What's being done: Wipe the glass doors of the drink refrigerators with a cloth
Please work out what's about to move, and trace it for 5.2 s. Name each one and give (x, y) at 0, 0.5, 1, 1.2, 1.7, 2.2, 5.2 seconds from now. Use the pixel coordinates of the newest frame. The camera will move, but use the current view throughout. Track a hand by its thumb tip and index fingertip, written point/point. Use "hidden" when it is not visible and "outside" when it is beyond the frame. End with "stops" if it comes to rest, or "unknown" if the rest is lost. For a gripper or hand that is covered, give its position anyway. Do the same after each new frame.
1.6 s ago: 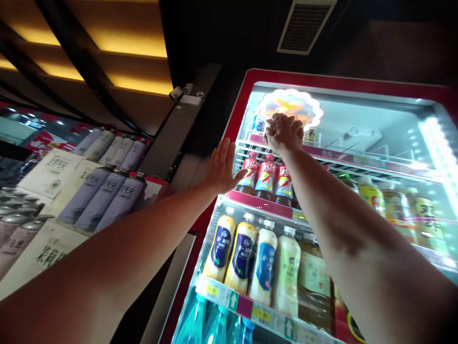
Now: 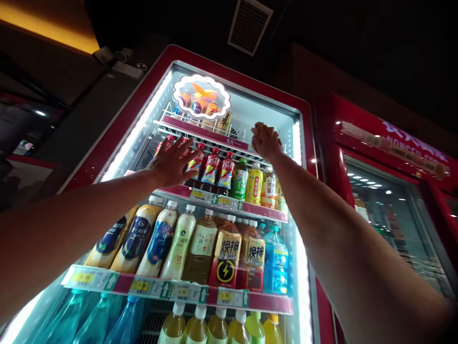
brown cleaning cloth: (267, 137) (315, 163) (289, 161) (270, 154) (225, 143) (174, 127) (274, 174)
left hand: (198, 171)/(199, 155) (198, 173)/(201, 155) (192, 169)/(195, 156) (185, 172)/(192, 157) (141, 162)/(150, 149) (130, 169)/(130, 142) (141, 174)/(139, 152)
right hand: (255, 137)/(258, 125) (305, 158)/(314, 151) (272, 156)/(279, 146) (257, 153)/(264, 141) (212, 143)/(220, 130) (158, 130)/(166, 116) (260, 173)/(270, 161)

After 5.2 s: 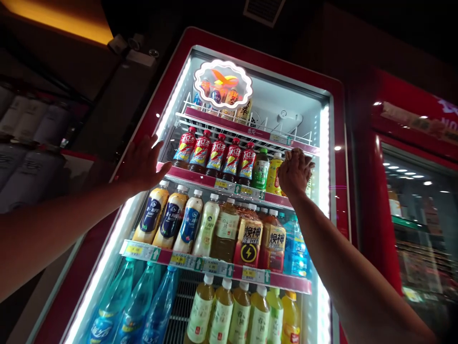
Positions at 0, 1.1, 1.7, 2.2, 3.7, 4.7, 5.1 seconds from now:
brown cleaning cloth: (298, 164) (165, 134) (164, 144) (202, 156) (347, 195) (310, 200) (301, 188)
left hand: (172, 166)/(169, 145) (141, 169)/(147, 163) (153, 161)/(150, 135) (166, 175)/(166, 148) (168, 173)/(169, 148) (167, 172)/(165, 150) (165, 173)/(162, 152)
right hand: (284, 163)/(294, 151) (149, 141)/(154, 123) (145, 154)/(147, 135) (186, 164)/(189, 144) (334, 196)/(338, 181) (302, 206)/(300, 188) (291, 197)/(293, 177)

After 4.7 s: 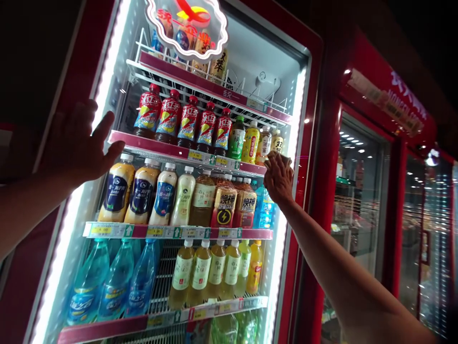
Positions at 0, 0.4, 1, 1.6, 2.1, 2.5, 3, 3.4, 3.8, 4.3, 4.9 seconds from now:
brown cleaning cloth: (279, 166) (272, 155) (238, 157) (223, 156) (194, 146) (176, 140) (137, 135) (95, 117) (75, 123) (124, 144) (152, 172)
left hand: (121, 141)/(114, 112) (119, 142)/(111, 115) (118, 143)/(110, 117) (121, 153)/(109, 122) (94, 160)/(99, 130) (83, 158)/(85, 132) (68, 153)/(81, 138) (59, 150)/(68, 154) (30, 139)/(18, 100) (70, 154)/(82, 133) (99, 170)/(73, 138)
right hand: (272, 172)/(272, 155) (263, 164)/(266, 145) (230, 166)/(230, 145) (212, 164)/(212, 142) (184, 156)/(183, 132) (165, 148)/(165, 122) (120, 142)/(116, 116) (74, 124)/(72, 100) (54, 137)/(50, 112) (103, 156)/(100, 131) (135, 180)/(130, 158)

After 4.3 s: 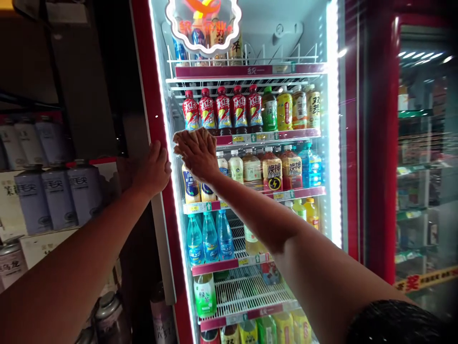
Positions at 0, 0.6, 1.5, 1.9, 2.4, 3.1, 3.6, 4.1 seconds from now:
brown cleaning cloth: (194, 146) (218, 160) (259, 150) (278, 151) (302, 147) (343, 136) (351, 136) (351, 151)
left hand: (169, 162)/(166, 147) (186, 169)/(166, 151) (237, 167)/(233, 148) (239, 169)/(234, 148) (242, 169)/(233, 149) (241, 171)/(239, 149) (252, 167)/(241, 148) (283, 172)/(288, 150)
right hand: (185, 158)/(178, 142) (209, 169)/(201, 154) (253, 162)/(246, 146) (271, 161)/(266, 145) (292, 158)/(288, 141) (325, 147)/(324, 129) (334, 146)/(337, 128) (334, 163)/(334, 146)

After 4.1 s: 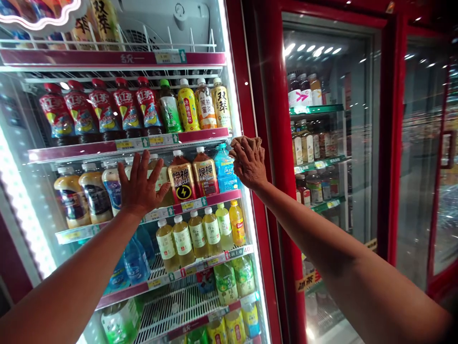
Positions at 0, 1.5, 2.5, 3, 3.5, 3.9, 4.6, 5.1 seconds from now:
brown cleaning cloth: (247, 153) (207, 169) (159, 180) (134, 186) (105, 194) (92, 190) (40, 212) (27, 230)
left hand: (169, 183)/(163, 159) (166, 185)/(165, 169) (126, 212)/(129, 193) (97, 230)/(98, 210) (84, 237)/(88, 216) (63, 248)/(72, 227) (62, 273)/(64, 242) (62, 293)/(65, 263)
right hand: (234, 166)/(233, 148) (198, 179)/(197, 158) (150, 190)/(150, 168) (127, 197)/(126, 176) (97, 206)/(94, 186) (80, 206)/(77, 185) (22, 227)/(2, 209) (13, 246)/outside

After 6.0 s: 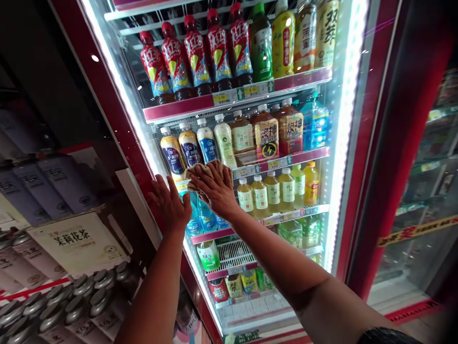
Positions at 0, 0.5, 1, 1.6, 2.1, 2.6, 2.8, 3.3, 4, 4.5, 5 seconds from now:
brown cleaning cloth: (210, 180) (222, 162) (265, 150) (302, 142) (329, 136) (346, 127) (338, 138) (362, 139) (359, 147) (335, 151) (324, 150)
left hand: (187, 191)/(168, 174) (189, 192)/(168, 176) (190, 192)/(169, 177) (190, 192)/(167, 178) (222, 179)/(206, 162) (274, 164)/(276, 142) (274, 164)/(272, 143) (279, 165)/(271, 144) (277, 167)/(271, 144) (278, 167)/(269, 146) (274, 167)/(276, 149)
right hand: (199, 190)/(191, 173) (214, 175)/(207, 157) (250, 159)/(248, 138) (278, 155)/(283, 132) (302, 148)/(314, 124) (317, 142)/(328, 117) (319, 149)/(322, 128) (339, 150)/(346, 127) (332, 159)/(343, 138) (315, 163)/(322, 142) (301, 162)/(318, 140)

